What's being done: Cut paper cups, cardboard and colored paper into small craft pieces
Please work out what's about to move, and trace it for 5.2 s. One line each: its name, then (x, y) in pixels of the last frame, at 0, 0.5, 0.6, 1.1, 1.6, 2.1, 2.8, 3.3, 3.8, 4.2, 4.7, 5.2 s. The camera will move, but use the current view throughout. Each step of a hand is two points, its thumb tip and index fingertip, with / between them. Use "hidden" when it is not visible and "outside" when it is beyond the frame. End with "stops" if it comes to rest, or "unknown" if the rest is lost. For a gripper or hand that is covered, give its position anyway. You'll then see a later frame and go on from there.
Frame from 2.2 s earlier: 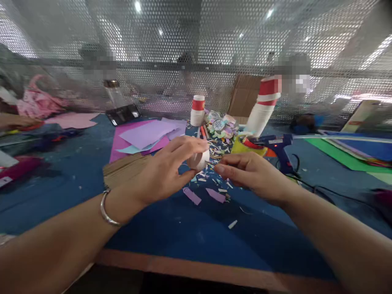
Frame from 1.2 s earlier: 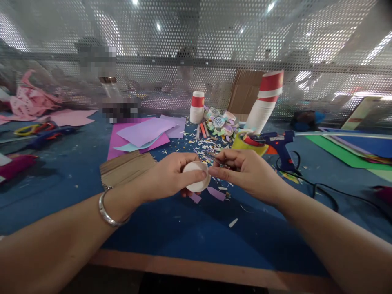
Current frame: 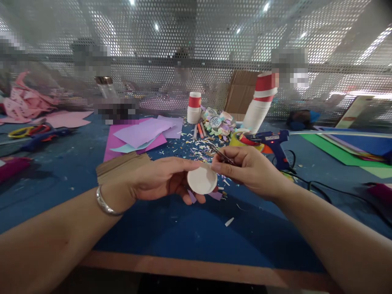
white paper cup base: (202, 180) (196, 157) (194, 154) (195, 154) (194, 153) (193, 145) (200, 179) (200, 181) (201, 178) (198, 162) (198, 163) (199, 169)
dark red thread snips: (221, 155) (212, 150) (209, 156) (206, 160) (205, 161) (207, 162) (220, 165) (217, 162) (219, 160) (215, 149) (220, 164) (217, 169)
left hand: (207, 164)/(213, 183) (205, 174)/(200, 149) (203, 171)/(196, 146) (200, 167)/(200, 144) (199, 165)/(202, 151) (187, 156)/(203, 154) (208, 169)/(208, 184) (212, 175)/(205, 183) (211, 177)/(207, 181) (205, 165)/(200, 166) (206, 165)/(203, 168) (208, 175)/(203, 179)
right hand: (207, 165)/(217, 171) (213, 151)/(218, 163) (207, 159)/(215, 169) (203, 166)/(216, 179) (203, 165)/(217, 181) (202, 168)/(216, 182) (205, 170)/(212, 170) (204, 170)/(211, 173) (204, 170)/(211, 174) (211, 157)/(215, 159) (206, 171)/(214, 168) (207, 175)/(223, 179)

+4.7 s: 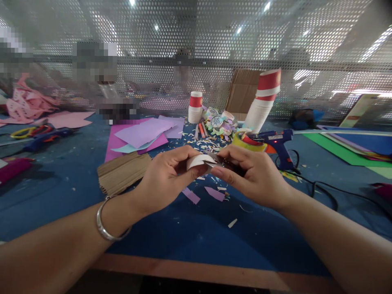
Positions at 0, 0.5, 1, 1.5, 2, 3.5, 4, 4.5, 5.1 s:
white paper cup base: (200, 163) (202, 170) (201, 175) (198, 174) (199, 173) (197, 163) (199, 168) (198, 163) (206, 166)
dark red thread snips: (223, 164) (220, 170) (222, 171) (220, 169) (218, 167) (220, 162) (219, 168) (220, 160) (223, 154)
left hand: (209, 166)/(205, 169) (211, 176)/(205, 179) (213, 179)/(201, 183) (210, 177)/(200, 181) (210, 176)/(198, 179) (206, 167)/(198, 172) (203, 170)/(193, 182) (209, 170)/(200, 170) (217, 177)/(215, 156)
right hand: (209, 171)/(217, 168) (210, 176)/(226, 180) (208, 176)/(227, 184) (208, 173)/(231, 183) (209, 170)/(224, 183) (204, 167)/(218, 170) (206, 174)/(221, 179) (210, 161)/(226, 173) (212, 153)/(218, 166)

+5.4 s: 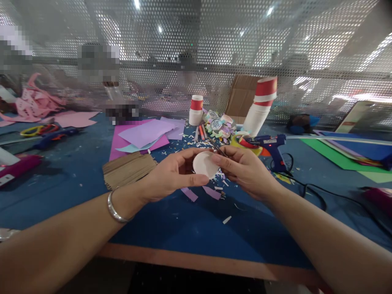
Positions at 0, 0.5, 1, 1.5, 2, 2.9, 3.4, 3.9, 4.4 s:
white paper cup base: (205, 165) (198, 163) (194, 159) stops
dark red thread snips: (222, 153) (213, 154) (207, 161) (206, 163) (207, 165) (207, 164) (206, 164) (207, 162) (205, 166)
left hand: (211, 180)/(213, 155) (206, 183)/(199, 154) (196, 171)/(196, 152) (192, 169)/(201, 154) (187, 165)/(203, 157) (194, 171)/(201, 155) (188, 167)/(204, 156) (187, 164)/(197, 153) (196, 172)/(194, 151)
right hand: (209, 155)/(216, 164) (215, 152)/(214, 163) (208, 160)/(214, 176) (205, 164)/(214, 182) (205, 166)/(219, 184) (206, 162)/(215, 181) (206, 164)/(217, 182) (206, 163)/(220, 179) (203, 171)/(217, 182)

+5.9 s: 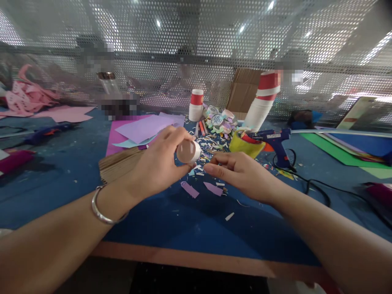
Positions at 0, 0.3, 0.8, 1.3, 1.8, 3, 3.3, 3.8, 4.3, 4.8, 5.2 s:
white paper cup base: (191, 152) (198, 161) (200, 178) (201, 184) (204, 176) (200, 166) (200, 169) (198, 170) (195, 172) (194, 174) (196, 169)
dark red thread snips: (204, 164) (221, 161) (222, 166) (220, 165) (224, 154) (218, 165) (219, 164) (212, 162) (207, 161) (207, 161) (213, 155)
left hand: (191, 161)/(193, 145) (205, 166)/(203, 172) (210, 175)/(203, 181) (214, 181)/(206, 189) (216, 178)/(208, 183) (210, 172)/(204, 174) (210, 170)/(200, 174) (213, 173)/(203, 175) (214, 179)/(199, 177) (211, 180)/(201, 179) (208, 172)/(204, 171)
right hand: (202, 165)/(219, 178) (203, 167)/(216, 168) (203, 173)/(213, 174) (205, 181)/(216, 179) (211, 165)/(218, 172) (208, 169)/(223, 176) (207, 168)/(224, 176) (204, 164)/(221, 176) (203, 163)/(226, 176) (204, 162)/(225, 177) (209, 156)/(225, 165)

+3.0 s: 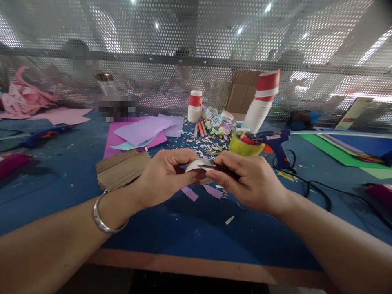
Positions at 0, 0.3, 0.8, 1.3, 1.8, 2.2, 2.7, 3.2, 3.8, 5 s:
white paper cup base: (199, 169) (199, 172) (197, 173) (194, 175) (193, 178) (195, 172) (192, 162) (190, 159) (193, 165) (204, 173)
dark red thread snips: (217, 168) (218, 167) (211, 165) (206, 164) (206, 164) (213, 157) (220, 162) (222, 167) (218, 170) (218, 170)
left hand: (209, 175)/(203, 177) (209, 173)/(199, 178) (212, 177)/(202, 178) (213, 182)/(198, 180) (211, 183)/(200, 182) (207, 175)/(204, 174) (203, 165)/(201, 164) (203, 169)/(199, 151) (201, 181)/(200, 157) (196, 165)/(190, 153)
right hand: (208, 172)/(223, 179) (207, 171)/(223, 179) (203, 167)/(221, 179) (203, 166)/(226, 179) (203, 165)/(224, 180) (209, 158)/(224, 167) (209, 164)/(222, 169) (220, 169)/(225, 169) (215, 160)/(221, 162) (214, 168)/(219, 176)

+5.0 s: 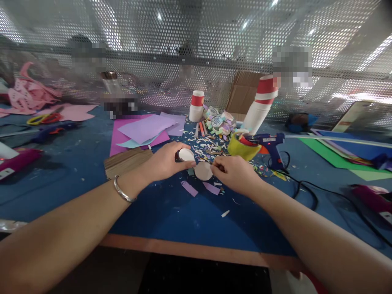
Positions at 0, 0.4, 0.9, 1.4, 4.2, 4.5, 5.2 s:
white paper cup base: (186, 155) (184, 165) (185, 162) (186, 164) (187, 159) hidden hidden
dark red thread snips: (216, 168) (216, 168) (216, 168) (216, 168) (216, 168) (234, 179) (241, 168)
corrugated cardboard piece: (127, 163) (127, 163) (127, 163) (127, 163) (173, 125) (199, 130) (189, 128)
left hand: (196, 164)/(191, 152) (191, 167)/(189, 170) (198, 200)/(194, 195) (185, 159)/(182, 158) (175, 124)/(175, 118) (204, 135)/(201, 126) (197, 136)/(192, 122)
right hand: (213, 166)/(217, 174) (212, 171)/(217, 179) (214, 191)/(215, 195) (228, 167)/(232, 171) unknown

